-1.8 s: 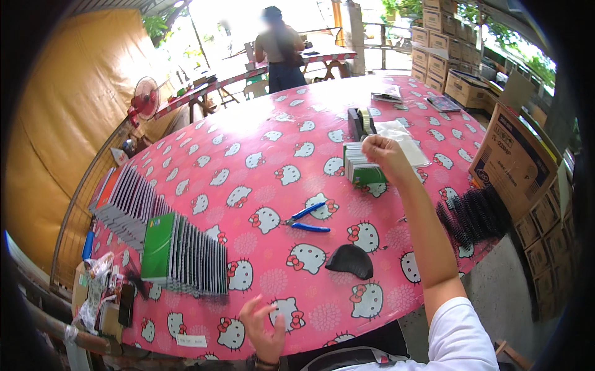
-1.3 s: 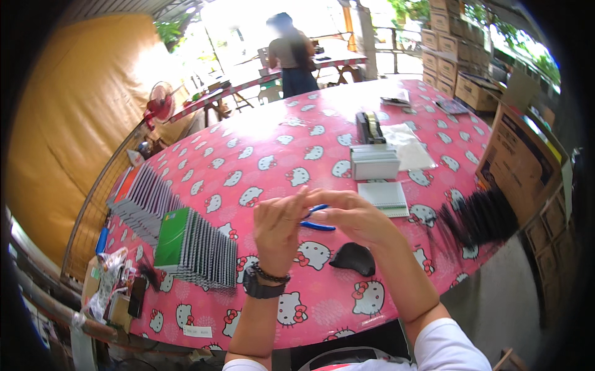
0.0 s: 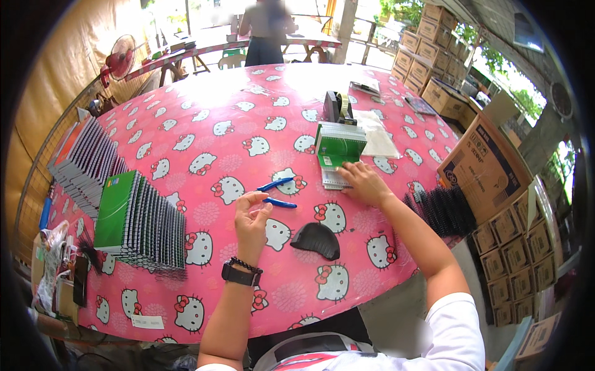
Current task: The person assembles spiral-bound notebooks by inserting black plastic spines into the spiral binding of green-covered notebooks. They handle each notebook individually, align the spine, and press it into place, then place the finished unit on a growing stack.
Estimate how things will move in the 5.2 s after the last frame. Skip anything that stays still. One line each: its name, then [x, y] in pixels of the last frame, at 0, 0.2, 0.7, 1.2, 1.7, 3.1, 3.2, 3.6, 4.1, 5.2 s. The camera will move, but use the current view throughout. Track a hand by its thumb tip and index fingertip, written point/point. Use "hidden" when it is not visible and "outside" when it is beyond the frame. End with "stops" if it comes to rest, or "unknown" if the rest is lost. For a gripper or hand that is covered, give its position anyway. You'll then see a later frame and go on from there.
green notebook: hidden hidden [338, 148] [341, 154] [333, 160] [331, 158] [331, 158] [331, 158] [331, 158] [332, 138]
bundle of unbound green notebooks: [339, 160] [339, 150] [337, 142] [342, 147] stops
left hand: [268, 205]/[264, 195] [268, 205]/[263, 196] [271, 207]/[267, 198] [272, 210]/[266, 199] [273, 211]/[267, 202] [263, 211]/[258, 203] [266, 212]/[260, 202] [266, 209]/[260, 199] [312, 235]/[322, 230] [244, 256]/[238, 239]
right hand: [345, 190]/[338, 167] [346, 180]/[332, 165] [346, 159]/[341, 117] [339, 159]/[326, 119] [326, 147]/[334, 118] [346, 122]/[348, 124] [349, 124]/[352, 128] [357, 124]/[363, 124] [322, 234]/[309, 239] [346, 141]/[350, 133]

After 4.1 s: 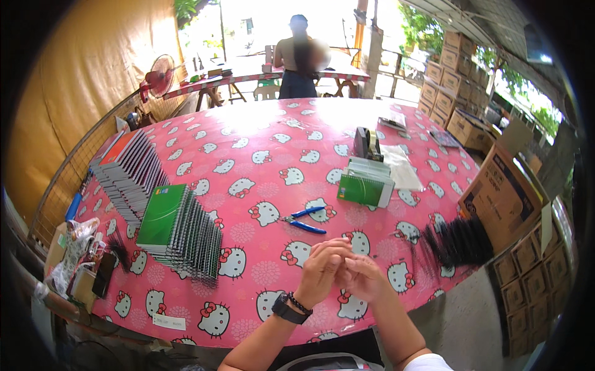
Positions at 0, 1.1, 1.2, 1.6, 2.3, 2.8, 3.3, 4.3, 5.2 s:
green notebook: [360, 190] [358, 173] [356, 174] [308, 296] [320, 297] [304, 294] [304, 294] [292, 299] [310, 302]
black rubber pad: [340, 262] [340, 262] [340, 262] [340, 262] [340, 262] [340, 262] [340, 262] [334, 261] [355, 274]
black spiral coil: hidden hidden hidden hidden [408, 257] [381, 255] [354, 285] [351, 300] [369, 304]
left hand: [336, 254]/[345, 251] [274, 272]/[269, 257] [280, 269]/[266, 252] [299, 298]/[291, 288] [316, 301]/[330, 292] [309, 296]/[315, 289] [312, 294]/[319, 286] [335, 303]/[330, 295] [324, 307]/[318, 298]
right hand: [345, 255]/[334, 259] [371, 175]/[374, 168] [365, 186]/[368, 180] [334, 290]/[334, 278] [417, 256]/[420, 245] [376, 264]/[382, 251] [350, 289]/[344, 279] [348, 269]/[341, 254] [362, 285]/[347, 272]

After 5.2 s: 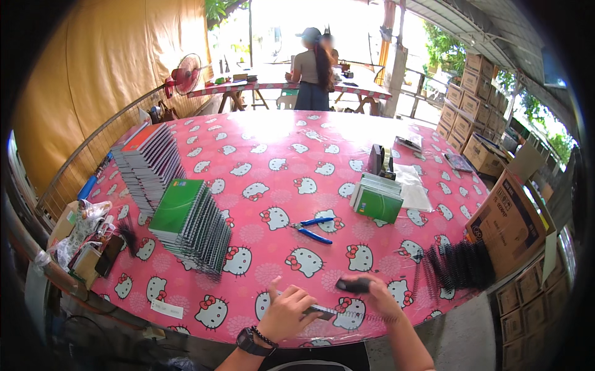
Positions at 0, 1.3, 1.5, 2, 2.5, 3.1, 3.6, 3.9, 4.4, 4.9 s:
green notebook: [308, 308] [307, 304] [307, 302] [314, 300] [312, 306] [309, 310] [182, 207] [172, 202] stops
green notebook: [379, 206] [379, 206] [379, 206] [379, 206] [379, 206] [379, 206] [379, 206] [379, 206] [370, 202] [303, 293]
black rubber pad: [354, 285] [320, 283] [311, 281] [328, 268] stops
black spiral coil: [364, 316] [323, 302] [320, 301] [319, 291] [317, 300] [305, 303] [167, 188] [189, 208] stops
left hand: [320, 314]/[315, 304] [300, 303]/[286, 290] [300, 301]/[286, 288] [308, 297]/[297, 285] [311, 305]/[302, 296] [310, 309]/[301, 300] [141, 217]/[132, 201] [152, 217]/[139, 211] [194, 232]/[184, 213] [294, 297]/[289, 287]
right hand: [360, 296]/[347, 282] [316, 292]/[319, 280] [314, 296]/[309, 285] [313, 300]/[311, 279] [311, 308]/[315, 289] [306, 308]/[317, 296] [338, 275]/[347, 256] [343, 269]/[344, 260] [379, 195]/[380, 188] [324, 294]/[327, 282]

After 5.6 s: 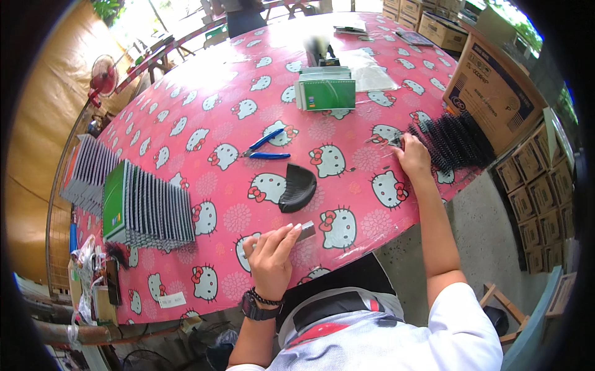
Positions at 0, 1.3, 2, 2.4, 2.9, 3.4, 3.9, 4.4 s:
green notebook: [286, 238] [283, 243] [273, 254] [272, 257] [280, 257] [277, 256] [279, 251] [277, 251]
black rubber pad: [298, 187] [298, 187] [297, 192] [307, 192] [329, 218] [319, 242] [315, 232] [312, 237]
black spiral coil: [403, 148] [332, 229] [329, 239] [341, 246] [328, 258] [327, 260] [316, 250] [324, 254]
left hand: [289, 242]/[297, 226] [291, 241]/[296, 230] [319, 244]/[312, 235] [320, 243]/[312, 237] [306, 253]/[296, 245] [307, 253]/[284, 225] [286, 248]/[262, 238] [290, 250]/[265, 240]
right hand: [395, 148]/[402, 139] [333, 234]/[319, 224] [307, 214]/[290, 184] [307, 216]/[303, 184] [343, 226]/[323, 220] [335, 245]/[315, 241] [336, 220]/[308, 229] [343, 228]/[308, 234]

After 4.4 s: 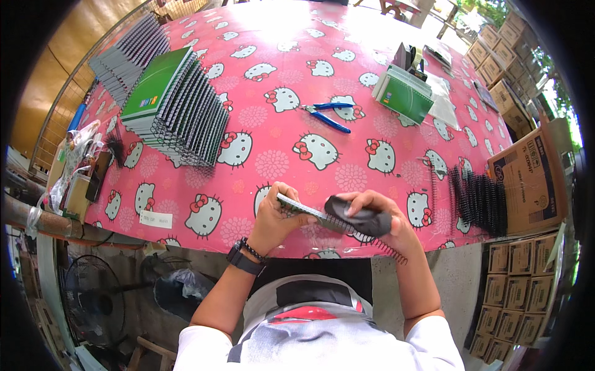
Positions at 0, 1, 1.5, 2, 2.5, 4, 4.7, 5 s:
green notebook: [314, 214] [323, 221] [325, 218] [329, 217] [329, 215] [321, 225] [93, 66] [161, 85]
black rubber pad: [358, 217] [349, 201] [332, 203] [345, 168] [339, 173] stops
black spiral coil: [367, 238] [354, 233] [352, 226] [336, 213] [335, 203] [315, 210] [107, 32] [184, 82]
left hand: [314, 219]/[294, 198] [318, 222]/[299, 200] [320, 222]/[302, 200] [322, 221]/[305, 200] [331, 214]/[318, 201] [329, 223]/[313, 210] [82, 18]/[93, 18] [195, 43]/[187, 24]
right hand: [399, 222]/[349, 212] [355, 216]/[340, 200] [337, 208]/[328, 192] [338, 181]/[352, 151] [326, 213]/[327, 187] [321, 217]/[324, 205] [371, 185]/[376, 183] [373, 189]/[377, 191]

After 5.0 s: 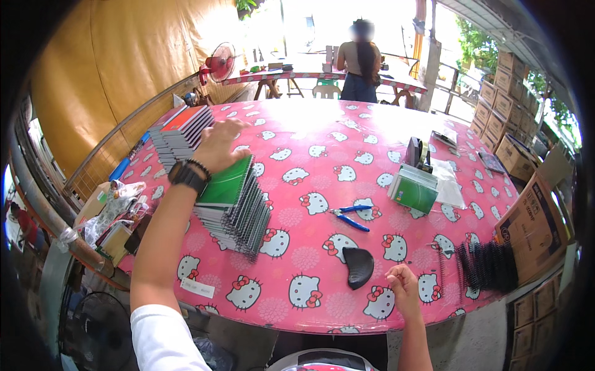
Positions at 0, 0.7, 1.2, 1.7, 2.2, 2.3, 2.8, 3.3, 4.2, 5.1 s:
green notebook: [416, 196] [416, 196] [414, 172] [343, 294] [346, 295] [349, 297] [333, 291] [334, 293] [325, 295] [324, 297]
black rubber pad: [359, 266] [359, 266] [359, 266] [359, 266] [359, 266] [359, 266] [359, 266] [359, 266] [359, 266] [350, 275]
black spiral coil: [442, 266] [442, 266] [442, 266] [442, 266] [442, 266] [441, 261] [385, 291] [370, 295] [370, 305] [383, 315]
left hand: [252, 151]/[245, 130] [233, 162]/[212, 123] [276, 279]/[259, 256] [327, 300]/[325, 284] [343, 300]/[356, 291] [346, 301]/[358, 293] [332, 293]/[346, 288] [333, 297]/[347, 292] [351, 309]/[354, 299] [348, 312]/[349, 301]
right hand: [388, 276]/[392, 278] [423, 219]/[426, 218] [418, 177]/[418, 175] [361, 293]/[365, 285] [394, 270]/[392, 268] [438, 254]/[439, 251] [379, 297]/[376, 282] [371, 296]/[367, 293] [366, 300]/[364, 278] [353, 296]/[344, 262]

